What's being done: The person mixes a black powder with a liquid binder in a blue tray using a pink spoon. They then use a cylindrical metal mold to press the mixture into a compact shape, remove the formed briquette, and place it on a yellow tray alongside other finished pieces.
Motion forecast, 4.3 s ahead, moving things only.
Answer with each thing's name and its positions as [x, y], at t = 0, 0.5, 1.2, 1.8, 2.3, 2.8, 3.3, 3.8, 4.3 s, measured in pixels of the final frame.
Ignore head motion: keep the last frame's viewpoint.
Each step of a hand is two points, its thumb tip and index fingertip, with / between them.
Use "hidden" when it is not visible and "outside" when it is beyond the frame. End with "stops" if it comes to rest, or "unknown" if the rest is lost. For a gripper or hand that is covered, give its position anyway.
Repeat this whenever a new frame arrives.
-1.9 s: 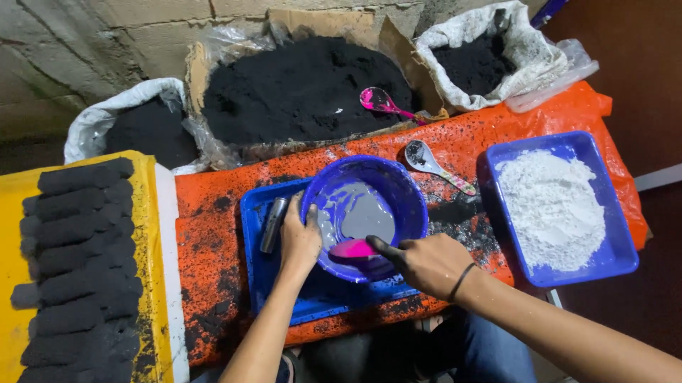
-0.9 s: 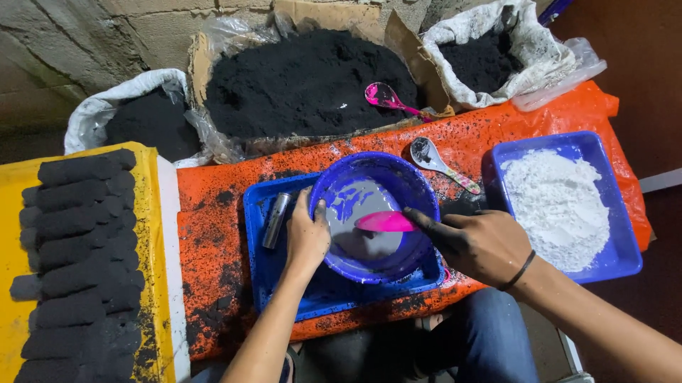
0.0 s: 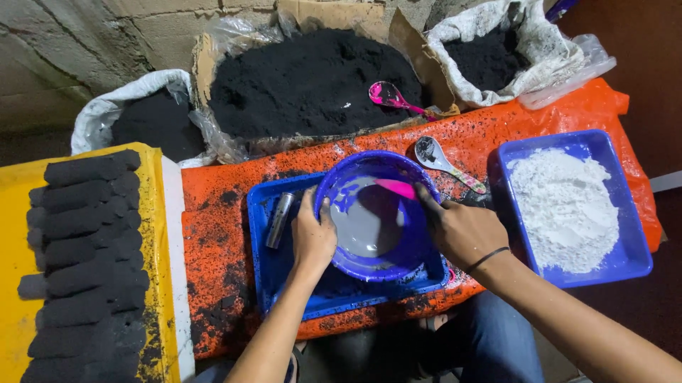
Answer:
round purple plastic bowl: [377, 216] [370, 211] [376, 217] [408, 224] [381, 204] [373, 203] [466, 243] [496, 235] [490, 224]
pink plastic spoon with gray paste: [399, 188] [402, 222] [376, 230] [446, 216] [403, 191] [387, 205] [493, 248] stops
left hand: [325, 196]/[325, 188] [320, 196]/[320, 187] [331, 206]/[330, 195] [363, 211]/[363, 200] [335, 194]/[331, 184] [329, 198]/[323, 189] [429, 225]/[418, 210] [434, 228]/[418, 206] [396, 204]/[400, 205]
right hand: [433, 230]/[432, 217] [422, 245]/[433, 242] [394, 245]/[388, 230] [475, 257]/[474, 212] [432, 213]/[424, 198] [415, 219]/[418, 222] [521, 256]/[511, 247] [536, 263]/[533, 263] [532, 224]/[552, 221]

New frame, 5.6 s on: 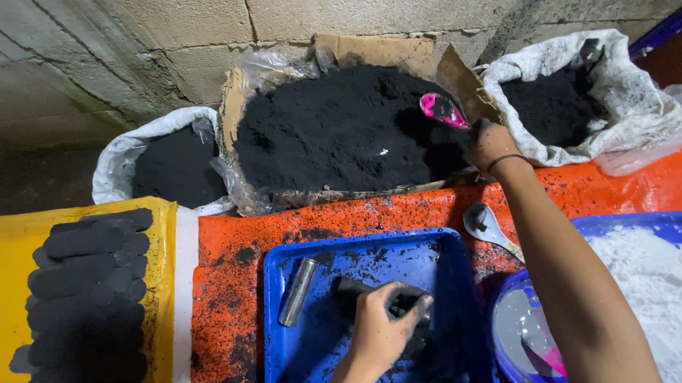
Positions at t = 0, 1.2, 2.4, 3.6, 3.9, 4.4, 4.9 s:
pink plastic spoon stained with black powder: [447, 112] [355, 101] [387, 124] [585, 224] [571, 221] [502, 288] [441, 337]
silver metal cylindrical mold: [297, 292] [297, 292] [297, 292] [297, 292] [297, 292] [306, 286] [250, 326]
black cylindrical plunger rod: [357, 292] [393, 308] [376, 305] [486, 251] [492, 247] [481, 260] [481, 260]
left hand: [428, 297]/[425, 301] [398, 273]/[394, 278] [351, 267]/[355, 257] [456, 252]/[467, 238] [457, 251]/[473, 227] [311, 310]/[294, 293] [250, 331]/[233, 323]
right hand: [474, 143]/[477, 136] [372, 121]/[376, 125] [415, 142]/[410, 135] [590, 238]/[571, 227] [580, 231]/[564, 220] [514, 284]/[497, 266] [470, 335]/[458, 316]

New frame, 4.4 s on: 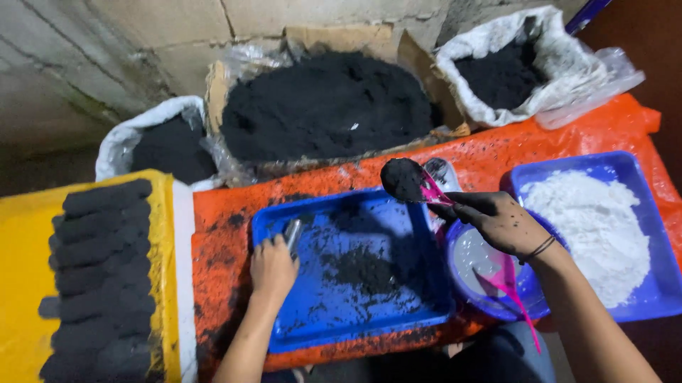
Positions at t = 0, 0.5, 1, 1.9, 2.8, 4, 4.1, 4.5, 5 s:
pink plastic spoon stained with black powder: [421, 186] [392, 240] [375, 250] [338, 90] [280, 111] [370, 254] [367, 248] [338, 149] [245, 126]
silver metal cylindrical mold: [290, 238] [243, 274] stops
left hand: [296, 260]/[280, 245] [243, 277]/[229, 274] [266, 243]/[255, 233] [322, 240]/[308, 227] [310, 241]/[297, 227] [303, 241]/[293, 232] [301, 241]/[290, 233] [298, 240]/[286, 232] [300, 241]/[286, 225]
right hand: [447, 202]/[438, 194] [423, 255]/[415, 246] [417, 278]/[404, 256] [359, 112]/[363, 104] [299, 118]/[303, 121] [413, 275]/[399, 252] [420, 275]/[404, 248] [370, 171]/[380, 171] [269, 132]/[284, 124]

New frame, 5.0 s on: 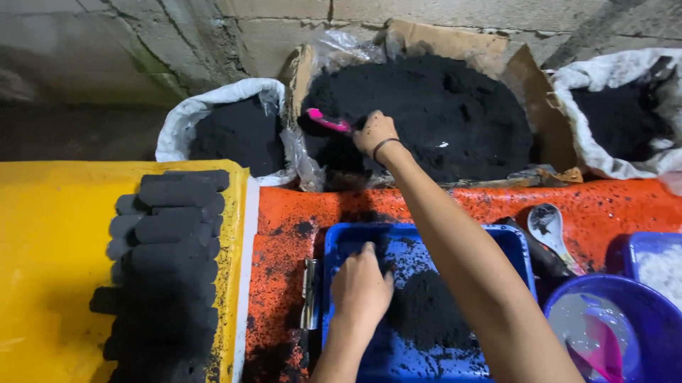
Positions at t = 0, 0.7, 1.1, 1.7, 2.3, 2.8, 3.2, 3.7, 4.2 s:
round purple plastic bowl: [615, 335] [615, 335] [615, 335] [615, 335] [615, 335] [615, 335] [615, 335] [646, 344] [484, 296]
pink plastic spoon stained with black powder: [331, 122] [365, 103] [446, 209] [478, 293] [444, 131] [457, 145] stops
left hand: [389, 272]/[371, 247] [394, 264]/[377, 251] [383, 266]/[367, 252] [389, 270]/[373, 255] [388, 266]/[372, 252] [399, 268]/[378, 250] [450, 285]/[430, 266] [495, 300]/[481, 286] [455, 273]/[439, 251]
right hand: [356, 133]/[371, 126] [388, 119]/[381, 113] [486, 222]/[493, 234] [529, 339]/[520, 304] [462, 146]/[470, 145] [511, 150]/[516, 142] [672, 316]/outside outside [574, 277]/[577, 250]

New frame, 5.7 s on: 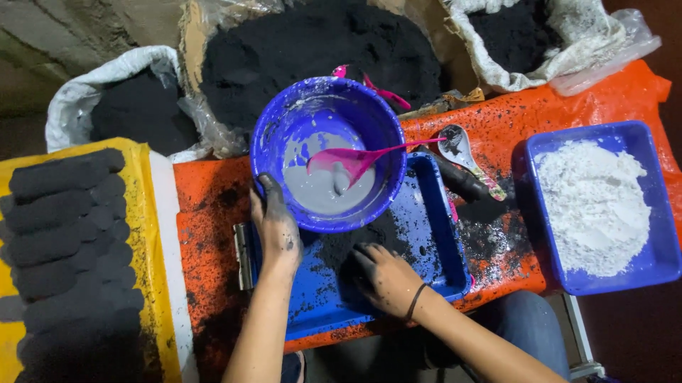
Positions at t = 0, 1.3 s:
round purple plastic bowl: [328, 154] [356, 182]
pink plastic spoon with gray paste: [357, 161] [354, 199]
left hand: [263, 177]/[246, 188] [310, 191]/[299, 177]
right hand: [356, 284]/[353, 247] [386, 207]/[385, 190]

